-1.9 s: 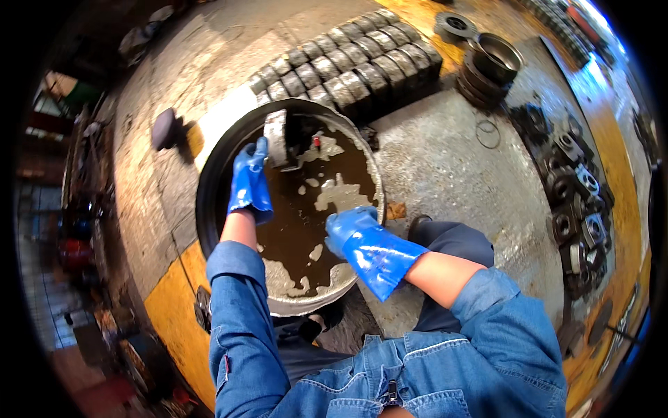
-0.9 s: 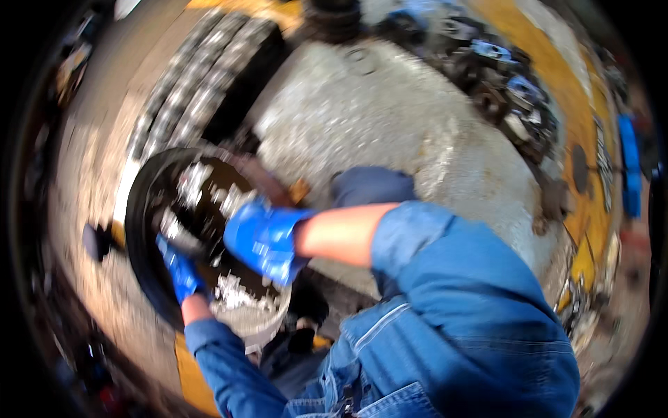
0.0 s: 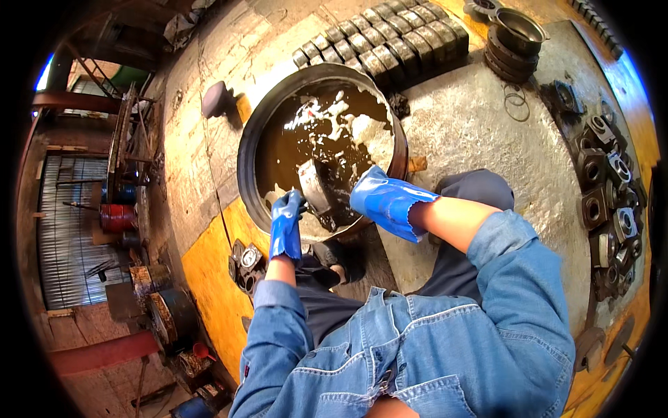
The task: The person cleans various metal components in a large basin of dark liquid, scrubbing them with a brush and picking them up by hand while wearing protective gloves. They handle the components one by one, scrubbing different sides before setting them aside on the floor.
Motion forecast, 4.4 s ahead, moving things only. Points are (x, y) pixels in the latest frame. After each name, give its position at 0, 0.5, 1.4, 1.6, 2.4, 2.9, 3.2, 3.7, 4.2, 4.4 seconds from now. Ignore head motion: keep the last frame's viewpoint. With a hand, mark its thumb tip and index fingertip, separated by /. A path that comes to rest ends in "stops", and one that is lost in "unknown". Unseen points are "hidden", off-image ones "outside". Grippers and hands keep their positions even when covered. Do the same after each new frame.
square metal bearing housing: (317, 188) (316, 186) (313, 178) (315, 177) (310, 190) (308, 184) (307, 182) (302, 186) stops
thin metal pick: hidden hidden hidden hidden (324, 189) (334, 198) (330, 197) (331, 205) stops
left hand: (295, 190)/(301, 192) (295, 181)/(314, 182) (323, 182)/(295, 185) (334, 189)/(302, 192) (313, 200)/(300, 198) (314, 199)/(296, 200) (313, 199)/(295, 198) (312, 197)/(296, 194) (308, 201)/(289, 199) (310, 199)/(295, 198)
right hand: (374, 207)/(368, 202) (356, 140)/(359, 147) (355, 164)/(354, 158) (357, 191)/(356, 179) (354, 206)/(349, 198) (363, 202)/(364, 197) (360, 199)/(363, 197) (355, 209)/(357, 206) (356, 214)/(356, 210) (355, 218)/(353, 209)

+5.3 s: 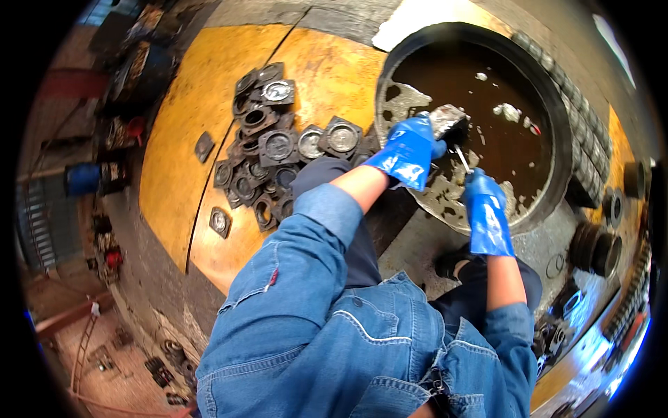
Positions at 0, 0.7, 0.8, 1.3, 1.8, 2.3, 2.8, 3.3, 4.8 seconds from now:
square metal bearing housing: (449, 123) (448, 121) (448, 124) (449, 128) (445, 124) (442, 125) (437, 131) (437, 128) (430, 129)
brush with red-tipped handle: (533, 127) (533, 127) (533, 127) (533, 127) (533, 127) (503, 138) (480, 172) (477, 158) (494, 146)
thin metal pick: (462, 159) (465, 158) (460, 164) (467, 220) (466, 230) stops
left hand: (442, 147)/(424, 125) (445, 147)/(422, 122) (443, 144)/(422, 118) (448, 118)/(432, 118) (436, 112)/(430, 118) (425, 115)/(420, 121) (417, 116)/(423, 106) (412, 116)/(420, 103) (418, 104)/(418, 109)
right hand: (469, 180)/(471, 180) (474, 177)/(475, 179) (467, 183)/(469, 182) (491, 236)/(488, 216) (491, 207)/(502, 188) (496, 140)/(499, 141) (486, 173)/(489, 168) (460, 147)/(455, 147) (467, 131)/(457, 126)

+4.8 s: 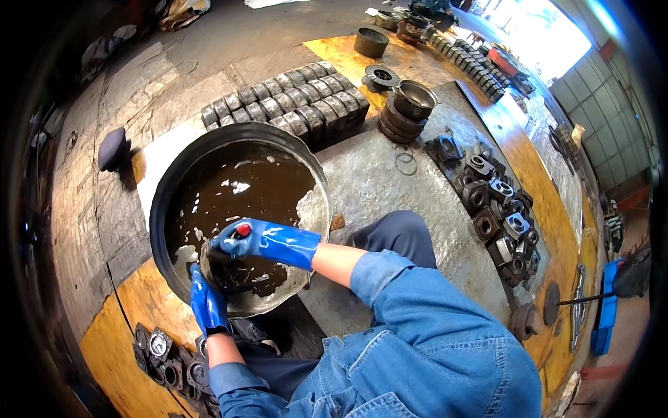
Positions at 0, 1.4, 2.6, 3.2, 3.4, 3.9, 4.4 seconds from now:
brush with red-tipped handle: (235, 236) (250, 284) (235, 274) (232, 280) (223, 269) (233, 254) (228, 252)
left hand: (197, 268)/(204, 266) (203, 277)/(196, 264) (207, 281)/(200, 263) (201, 264)/(210, 262) (200, 263)/(211, 260) (209, 272)/(206, 265) (203, 283)/(200, 269)
right hand: (221, 249)/(218, 252) (246, 268)/(247, 276) (252, 272)/(248, 268) (230, 279)/(228, 276) (229, 277)/(224, 277) (236, 248)/(232, 249) (226, 272)/(225, 273)

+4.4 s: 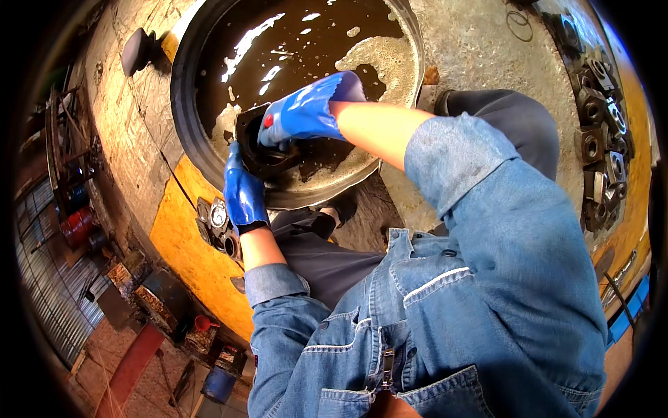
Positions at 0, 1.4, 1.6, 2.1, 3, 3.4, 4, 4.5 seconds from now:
brush with red-tipped handle: (268, 124) (285, 118) (276, 124) (250, 136) (267, 153) (285, 119) (253, 118) (257, 144)
left hand: (250, 155)/(246, 139) (238, 141)/(252, 132) (246, 145)/(249, 136) (236, 143)/(251, 133) (238, 141)/(253, 130) (242, 145)/(251, 134) (235, 141)/(252, 133) (236, 140)/(253, 131)
right hand: (274, 143)/(274, 142) (276, 122)/(283, 105) (268, 123)/(273, 114) (279, 154)/(280, 143) (285, 152)/(285, 146) (292, 99)/(281, 113) (267, 137)/(267, 133) (282, 160)/(282, 151)

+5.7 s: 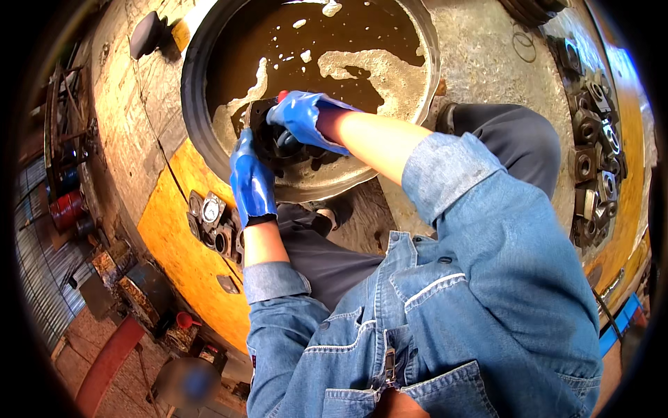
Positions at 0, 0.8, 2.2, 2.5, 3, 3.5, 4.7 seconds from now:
square metal bearing housing: (271, 132) (275, 126) (282, 127) (287, 121) (280, 114) (290, 103) (286, 101)
brush with red-tipped handle: (283, 107) (299, 151) (295, 100) (281, 96) (314, 121) (318, 109) (319, 106)
left hand: (244, 129)/(261, 122) (250, 126)/(262, 122) (253, 125)/(266, 124) (262, 121)/(271, 120) (277, 113)/(278, 111) (284, 105)/(276, 112) (281, 104)/(277, 109)
right hand: (287, 133)/(283, 124) (289, 141)/(290, 134) (297, 83)/(293, 90) (279, 115)/(281, 118) (319, 110)/(298, 108) (310, 118)/(317, 110) (314, 119)/(320, 114)

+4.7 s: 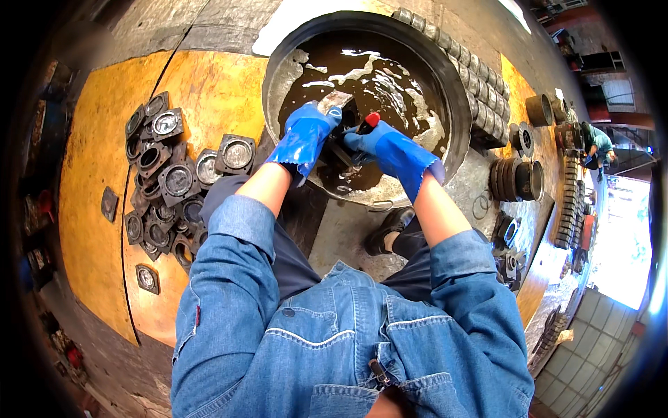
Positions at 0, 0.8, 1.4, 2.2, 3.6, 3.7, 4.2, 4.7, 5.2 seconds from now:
square metal bearing housing: (338, 111) (336, 109) (336, 109) (353, 120) (360, 127) (368, 129) (372, 140) (353, 130) (352, 124)
brush with red-tipped handle: (357, 136) (360, 129) (393, 134) (406, 116) (394, 128) (395, 132) (428, 129) (392, 121) (389, 101)
left hand: (339, 109)/(322, 108) (334, 109)/(316, 108) (335, 108)/(320, 107) (340, 143)/(329, 118) (356, 126)/(346, 108) (361, 118)/(356, 105) (373, 109)/(380, 117) (340, 80)/(349, 87) (344, 71)/(355, 82)
right hand: (347, 140)/(348, 141) (348, 134)/(353, 130) (387, 127)/(382, 128) (408, 108)/(400, 107) (379, 126)/(375, 135) (379, 130)/(376, 139) (403, 114)/(394, 117) (383, 120)/(379, 125) (386, 95)/(379, 99)

